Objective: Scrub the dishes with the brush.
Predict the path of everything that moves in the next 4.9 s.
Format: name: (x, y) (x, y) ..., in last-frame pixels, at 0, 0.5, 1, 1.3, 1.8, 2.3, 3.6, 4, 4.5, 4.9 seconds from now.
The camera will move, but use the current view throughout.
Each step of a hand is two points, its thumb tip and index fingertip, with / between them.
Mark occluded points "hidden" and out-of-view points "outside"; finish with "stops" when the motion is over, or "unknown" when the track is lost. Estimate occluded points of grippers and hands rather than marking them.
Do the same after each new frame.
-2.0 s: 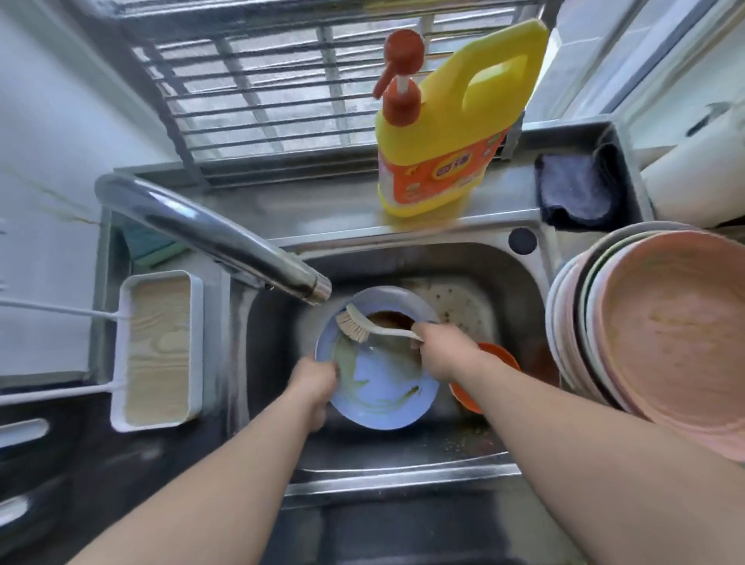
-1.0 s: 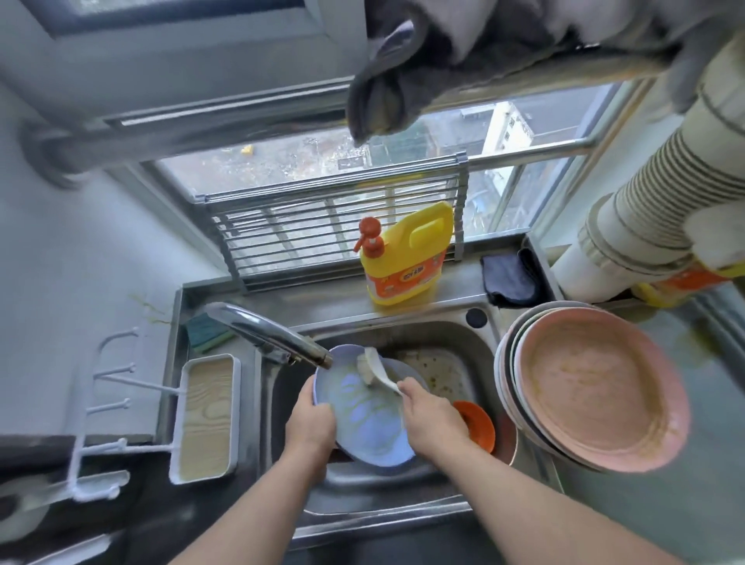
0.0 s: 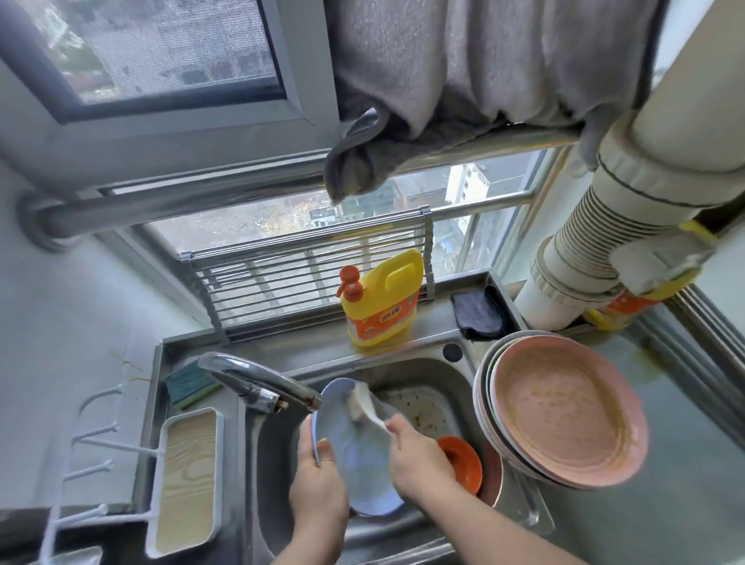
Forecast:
light blue plate: (359, 447) (344, 452) (356, 450) (339, 447) (357, 409) (335, 427) (343, 436) (352, 431) (355, 443) (345, 435)
white dish brush: (371, 414) (391, 436) (368, 412) (332, 437) (326, 443) (385, 471) (398, 419) (406, 451) (414, 452) (383, 495)
left hand: (318, 435)/(312, 411) (308, 434)/(307, 411) (334, 431)/(324, 407) (326, 423)/(316, 409) (291, 408)/(307, 403) (289, 395)/(297, 395) (304, 402)/(312, 402) (304, 403)/(310, 394) (295, 415)/(309, 404) (280, 408)/(298, 410)
right hand: (401, 435)/(391, 431) (418, 447)/(412, 446) (374, 437)/(369, 440) (349, 464)/(344, 465) (354, 471)/(345, 465) (419, 502)/(397, 473) (425, 439)/(417, 432) (425, 479)/(423, 475) (443, 477)/(436, 474) (418, 521)/(412, 508)

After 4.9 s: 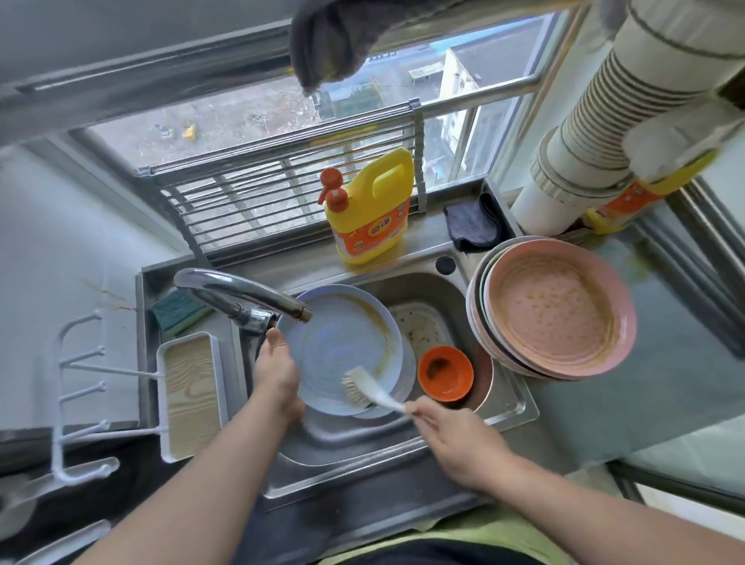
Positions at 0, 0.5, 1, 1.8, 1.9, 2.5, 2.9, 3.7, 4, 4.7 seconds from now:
light blue plate: (341, 350) (468, 324) (566, 306) stops
white dish brush: (381, 397) (521, 268) (463, 303) (367, 349) (363, 348) (392, 367) (342, 350) (333, 355) (344, 395) (361, 343)
white plate: (390, 382) (390, 382) (390, 382) (362, 366) (357, 368) (337, 384) (341, 383) (352, 361) (346, 359) (347, 353)
left hand: (273, 327)/(292, 328) (414, 316)/(417, 308) (379, 341)/(386, 329) (324, 387)/(323, 383) (317, 377)/(313, 376) (299, 370)/(305, 356) (288, 365)/(299, 358) (290, 351)/(307, 352) (287, 346)/(303, 347) (292, 335)/(308, 341)
right hand: (414, 417)/(409, 407) (549, 310)/(552, 298) (499, 343)/(504, 338) (391, 354)/(391, 353) (388, 352)/(386, 354) (421, 375)/(412, 376) (372, 377)/(355, 361) (376, 380)/(353, 361) (386, 423)/(360, 396) (397, 375)/(372, 352)

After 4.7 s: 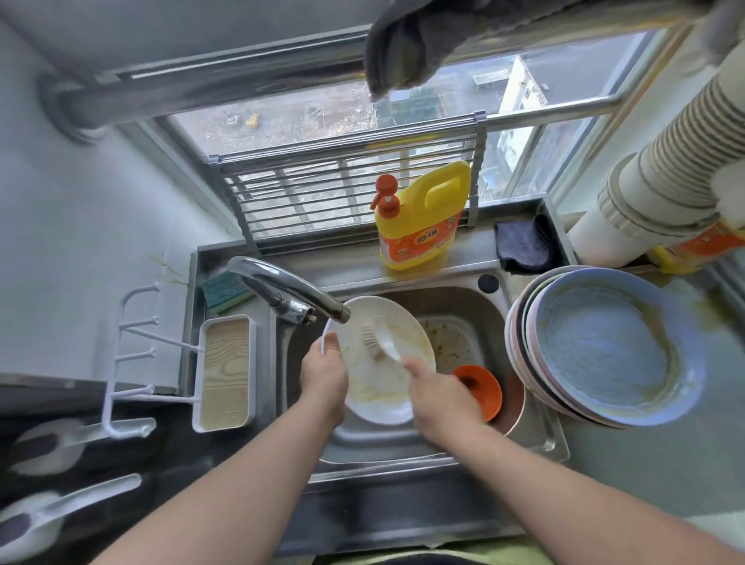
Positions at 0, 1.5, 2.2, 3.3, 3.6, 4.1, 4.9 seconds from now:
white dish brush: (391, 351) (413, 325) (415, 323) (414, 352) (389, 360) (459, 345) (457, 334)
white plate: (378, 360) (386, 370) (375, 369) (376, 352) (386, 346) (368, 350) (406, 377)
left hand: (325, 331)/(340, 340) (350, 336)/(358, 335) (339, 332)/(348, 327) (332, 314)/(349, 324) (324, 317)/(342, 322) (319, 328)/(327, 324) (367, 383)/(354, 335)
right hand: (423, 388)/(401, 361) (427, 347)/(414, 336) (452, 357)/(429, 334) (440, 386)/(426, 365) (419, 387)/(414, 374) (478, 368)/(475, 364) (470, 371)/(460, 364)

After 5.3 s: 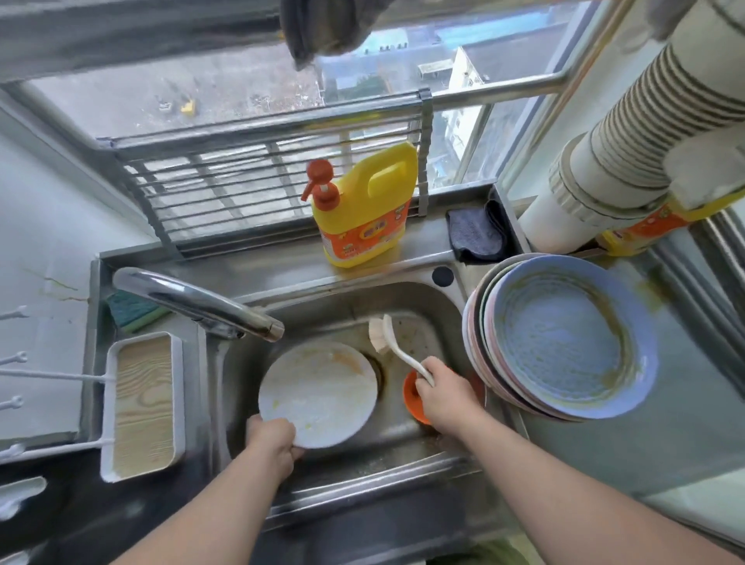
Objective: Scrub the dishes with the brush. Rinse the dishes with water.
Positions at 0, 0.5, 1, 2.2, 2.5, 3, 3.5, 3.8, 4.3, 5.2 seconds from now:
white dish brush: (398, 352) (416, 343) (406, 332) (409, 364) (322, 397) (323, 395) (439, 345) (402, 348) stops
small orange bowl: (426, 396) (430, 386) (405, 394) (291, 385) (317, 395) (307, 374) (299, 370) (309, 373) (285, 386) (308, 408)
left hand: (292, 437)/(279, 412) (426, 405)/(415, 391) (375, 404)/(370, 394) (283, 377)/(277, 362) (289, 359)/(302, 359) (279, 345)/(291, 341) (270, 350)/(275, 345) (277, 361)/(289, 359) (248, 375)/(267, 372) (294, 412)/(289, 387)
right hand: (421, 379)/(419, 383) (443, 384)/(433, 375) (433, 384)/(416, 371) (432, 387)/(418, 396) (346, 415)/(328, 401) (368, 423)/(341, 406) (445, 381)/(436, 368) (423, 382)/(416, 364) (239, 316)/(244, 317) (311, 341)/(313, 343)

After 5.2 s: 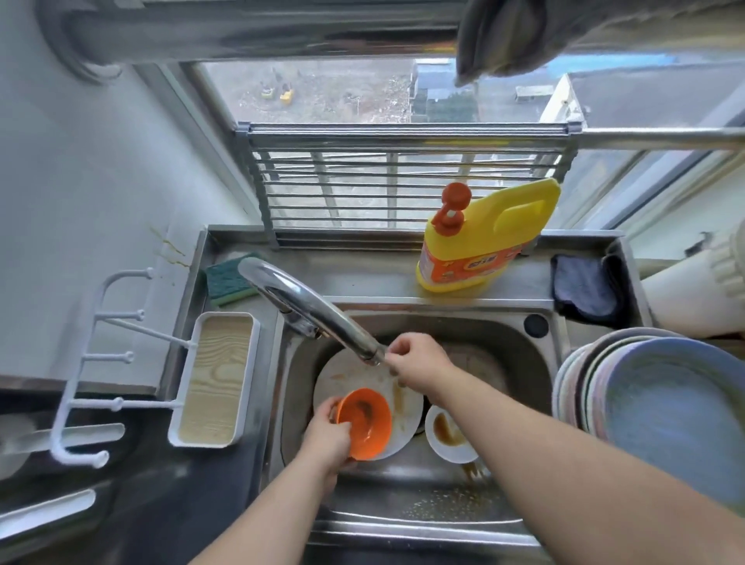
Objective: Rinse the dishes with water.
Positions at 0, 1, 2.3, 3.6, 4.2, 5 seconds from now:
light blue plate: (689, 425) outside (380, 401) (360, 384) stops
small orange bowl: (361, 424) (468, 440) stops
stack of pink and pastel plates: (650, 410) outside (383, 411) (370, 391) stops
dark grey and red cloth: (590, 289) (590, 289) (590, 289) (599, 307) outside outside
chrome faucet: (312, 309) (282, 303) stops
left hand: (347, 425)/(347, 397) (622, 370)/(606, 344) (351, 409)/(341, 406) (570, 346)/(580, 321) (735, 516)/outside (726, 457)/outside
right hand: (384, 359)/(385, 363) outside (425, 359)/(430, 342) (621, 309)/(605, 314) outside outside

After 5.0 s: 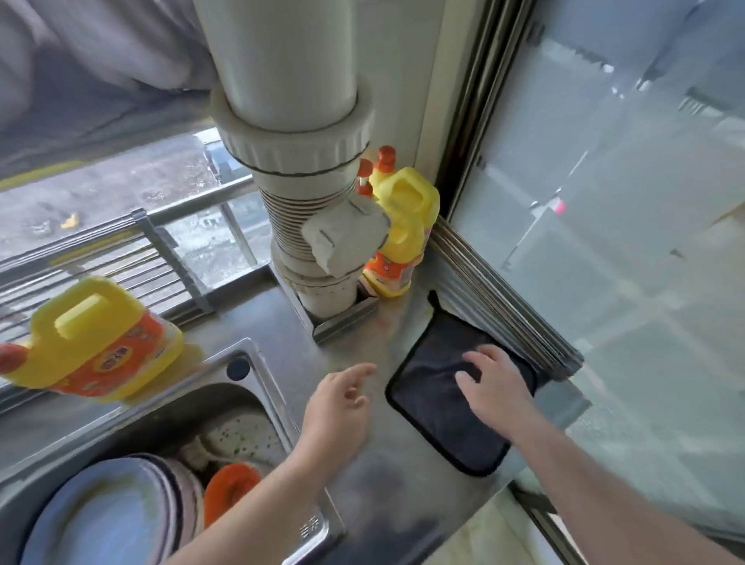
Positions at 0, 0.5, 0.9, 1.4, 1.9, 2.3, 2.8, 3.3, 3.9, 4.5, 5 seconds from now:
light blue plate: (99, 524) (99, 524) (99, 524) (99, 524) (99, 524) (99, 524) (99, 524) (99, 524) (99, 524) (118, 542) (122, 538)
dark grey and red cloth: (460, 390) (450, 325) (341, 410) (422, 476) (285, 486) (212, 452) (236, 497) (238, 435) (228, 386) (230, 313) (230, 313)
left hand: (358, 396)/(379, 367) (302, 414)/(303, 389) (256, 425)/(263, 387) (232, 465)/(235, 422) (199, 489)/(200, 442) (153, 470)/(176, 465) (182, 508)/(192, 488) (127, 489)/(152, 456) (177, 462)/(188, 417) outside outside
right hand: (460, 372)/(464, 358) (408, 315)/(411, 282) (277, 420)/(282, 375) (384, 536)/(375, 498) (276, 438)/(259, 448) (269, 380)/(220, 412) (272, 430)/(239, 445) (293, 401)/(277, 406) (216, 380)/(215, 352) outside outside/(6, 510)

